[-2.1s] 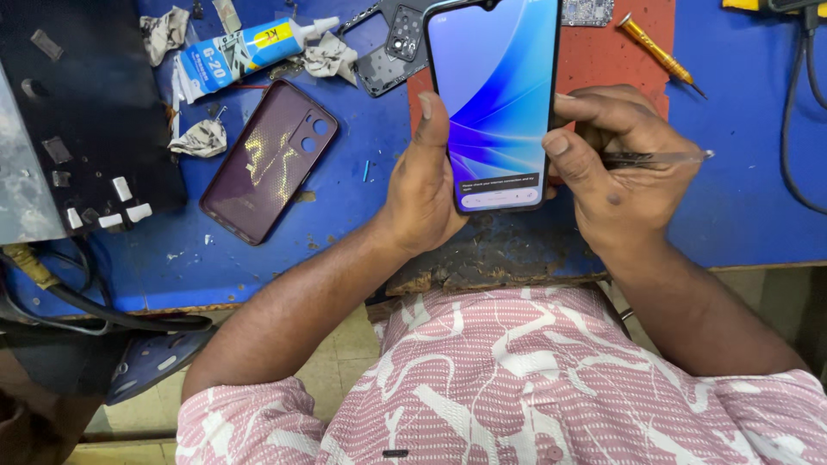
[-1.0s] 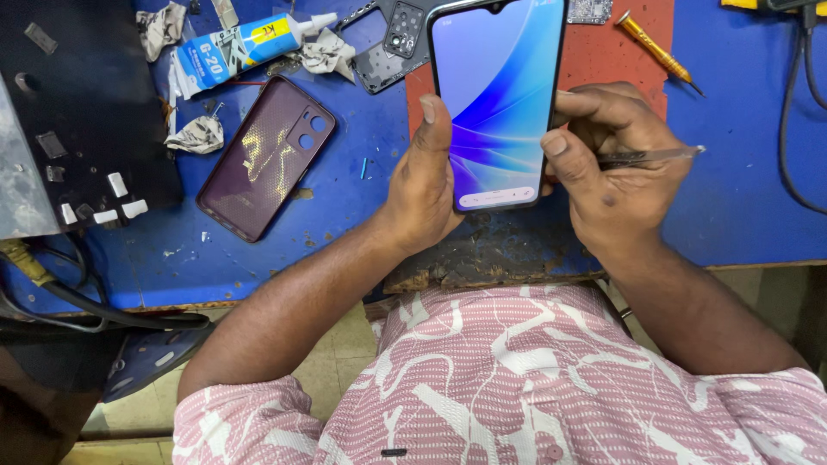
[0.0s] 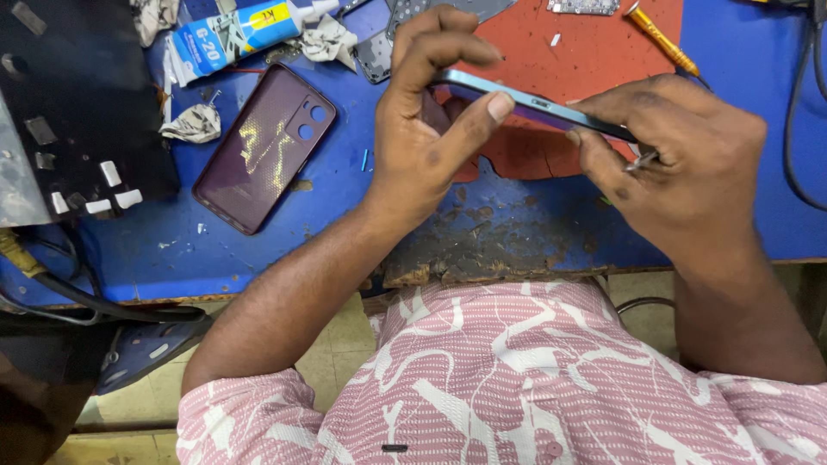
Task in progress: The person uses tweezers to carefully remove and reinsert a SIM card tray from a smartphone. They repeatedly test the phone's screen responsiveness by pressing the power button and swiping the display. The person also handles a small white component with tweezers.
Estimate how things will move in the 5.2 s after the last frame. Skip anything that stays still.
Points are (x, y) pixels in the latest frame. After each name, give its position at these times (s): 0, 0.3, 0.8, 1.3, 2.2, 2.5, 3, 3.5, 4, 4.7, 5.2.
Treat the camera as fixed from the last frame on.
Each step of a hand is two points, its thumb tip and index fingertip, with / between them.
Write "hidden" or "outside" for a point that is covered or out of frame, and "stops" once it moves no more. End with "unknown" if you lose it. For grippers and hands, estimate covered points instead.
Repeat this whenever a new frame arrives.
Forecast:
light blue smartphone: (540, 108) (531, 106) (537, 102) (549, 107) (530, 127) (535, 124) (539, 121) (543, 123) stops
metal tweezers: (642, 159) (627, 162) (599, 158) (590, 162) (560, 180) (565, 176) (566, 179) (647, 160) (624, 180) (622, 182) (616, 184)
left hand: (501, 103)/(479, 66) (499, 100)/(486, 87) (506, 95)/(491, 89) (513, 110)/(501, 110) (489, 139)/(494, 121) (498, 142)/(493, 131) (514, 149)/(507, 120) (509, 135)/(507, 119) (515, 140)/(510, 118) stops
right hand: (581, 126)/(590, 115) (591, 120)/(583, 63) (582, 107)/(578, 62) (573, 102)/(610, 87) (545, 117)/(572, 110) (559, 105)/(582, 113) (557, 113)/(586, 91) (633, 148)/(647, 150) (563, 170)/(598, 153) (562, 173)/(597, 154) (560, 179)/(596, 158)

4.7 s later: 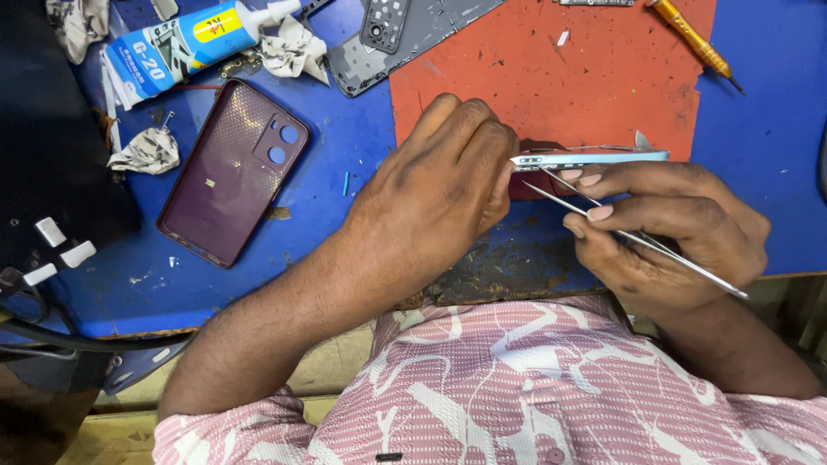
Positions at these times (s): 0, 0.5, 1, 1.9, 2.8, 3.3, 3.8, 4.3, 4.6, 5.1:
metal tweezers: (636, 235) (628, 237) (625, 240) (666, 208) (668, 209) (665, 214) (669, 213) (673, 221) (711, 189) (768, 129)
right hand: (566, 215)/(609, 201) (563, 221)/(607, 206) (560, 225)/(604, 212) (586, 192)/(623, 176) (591, 191)/(632, 179) (586, 193)/(636, 194) (588, 194)/(650, 188) (591, 201)/(624, 190) (670, 164)/(716, 167) (702, 113)/(737, 111)

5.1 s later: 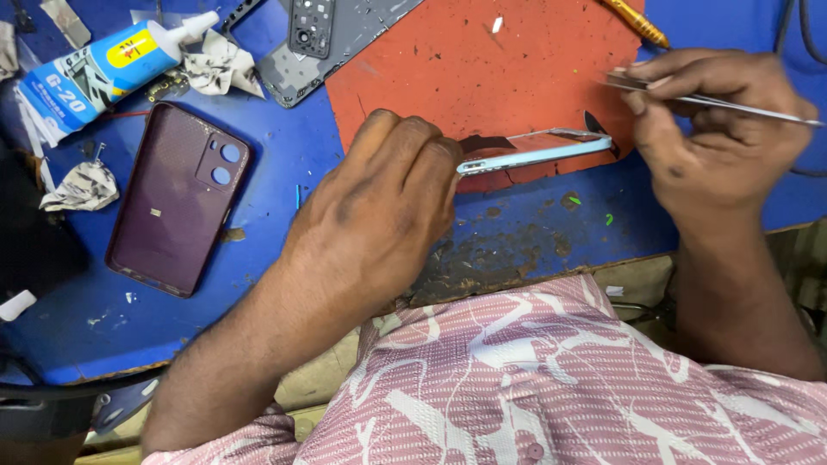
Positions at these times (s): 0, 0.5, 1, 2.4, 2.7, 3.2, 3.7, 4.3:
metal tweezers: (713, 102) (676, 100) (678, 96) (568, 251) (596, 240) (595, 238) (604, 234) (597, 237)
left hand: (447, 186)/(451, 161) (449, 182)/(451, 157) (449, 181)/(451, 158) (446, 195)/(438, 170) stops
right hand: (648, 91)/(681, 86) (628, 85)/(651, 80) (631, 81)/(652, 80) (508, 227)/(542, 222) (525, 220)/(549, 217) (521, 208)/(547, 213) (525, 209)/(549, 211) (520, 207)/(551, 208)

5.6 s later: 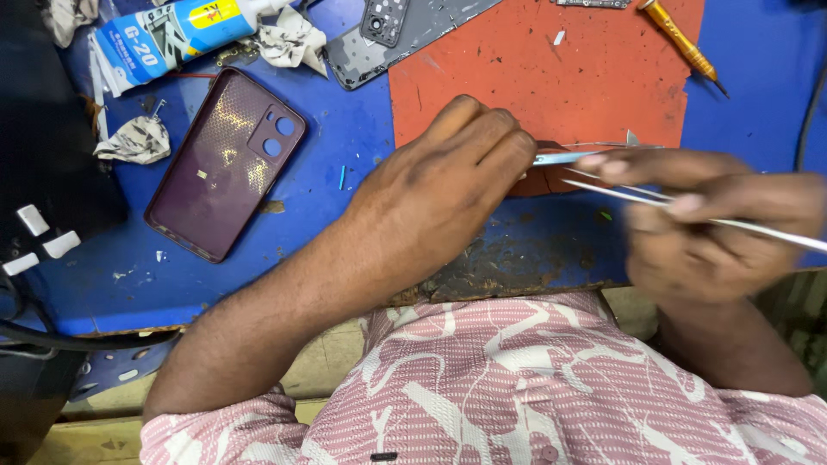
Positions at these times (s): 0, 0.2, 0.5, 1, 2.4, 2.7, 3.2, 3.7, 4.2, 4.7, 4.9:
light blue smartphone: (549, 159) (548, 157) (539, 157) (517, 160) (499, 166) (513, 113) (503, 120) (504, 124) (515, 119) (513, 124) (518, 126)
metal tweezers: (698, 214) (663, 234) (616, 229) (580, 229) (656, 218) (701, 198) (696, 134) (689, 138) (699, 124) (679, 130) (682, 135)
left hand: (503, 180)/(523, 155) (501, 179)/(520, 152) (507, 180)/(514, 153) (511, 173)/(503, 148) (511, 160)/(505, 122) (523, 146)/(503, 63) (517, 144)/(506, 57) (516, 150)/(503, 62) (530, 138)/(487, 27) (559, 191)/(459, 11) (556, 194)/(485, 21)
right hand: (649, 203)/(658, 191) (612, 169)/(612, 160) (567, 170)/(574, 156) (563, 170)/(543, 159) (561, 176)/(602, 134) (573, 157)/(622, 111) (581, 142)/(583, 138) (574, 154)/(583, 156) (582, 137)/(587, 139) (566, 143)/(571, 147) (569, 152)/(576, 157)

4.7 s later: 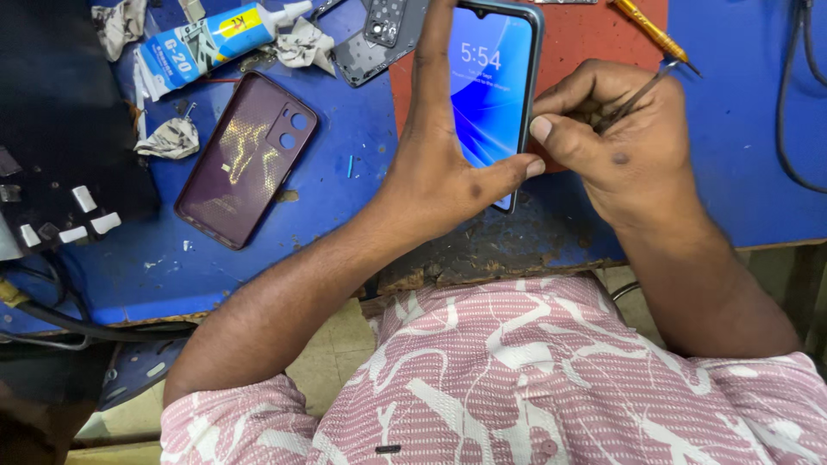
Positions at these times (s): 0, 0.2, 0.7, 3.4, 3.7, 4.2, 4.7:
light blue smartphone: (494, 103) (498, 104) (499, 109) (527, 128) (513, 166) (502, 187) (505, 200)
metal tweezers: (633, 99) (635, 102) (632, 106) (550, 162) (532, 204) (518, 231) (516, 246)
left hand: (539, 163)/(441, 6) (536, 166)/(461, 12) (536, 163)/(468, 15) (508, 128)/(509, 101) (497, 170)/(506, 146) (482, 188)/(486, 173) (476, 208)/(480, 191)
right hand: (541, 120)/(545, 124) (543, 126)/(550, 131) (541, 127)/(551, 135) (560, 149)/(590, 141) (535, 174)/(549, 168) (521, 203)/(528, 191) (520, 207)/(526, 191)

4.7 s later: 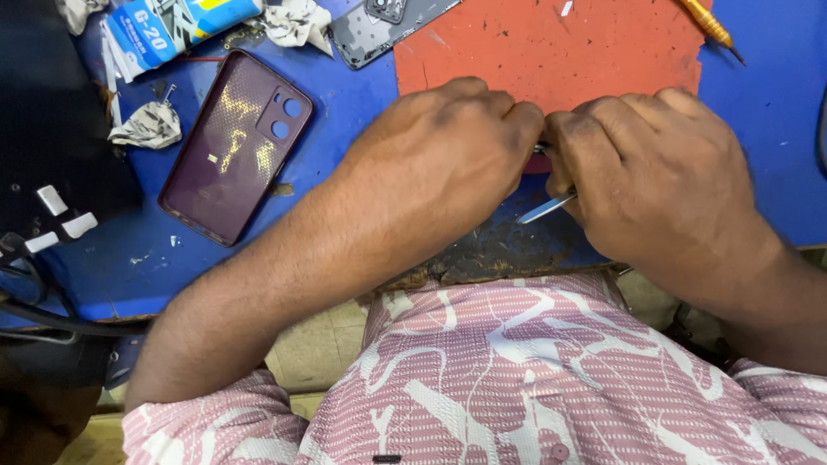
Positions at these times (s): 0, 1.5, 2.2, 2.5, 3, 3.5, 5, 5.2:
light blue smartphone: (540, 149) (561, 137) (564, 139) (560, 137) (570, 140) (568, 134) (546, 143) (544, 144)
metal tweezers: (549, 205) (649, 211) (663, 208) (729, 158) (771, 63) (724, 66) stops
small scalpel blade: hidden (661, 113) (661, 113) (661, 113) (661, 113) (659, 103) (562, 141) (554, 137)
left hand: (503, 158)/(509, 137) (519, 162)/(516, 141) (521, 157)/(519, 140) (519, 155)/(520, 137) (519, 164)/(529, 139) (515, 160)/(520, 139) (523, 164)/(517, 144) (521, 167)/(515, 144)
right hand: (558, 158)/(568, 136) (588, 200)/(629, 193) (598, 190)/(641, 180) (676, 145)/(708, 138) (715, 73)/(733, 76) (678, 134)/(694, 129) (585, 156)/(605, 139) (575, 156)/(600, 145)

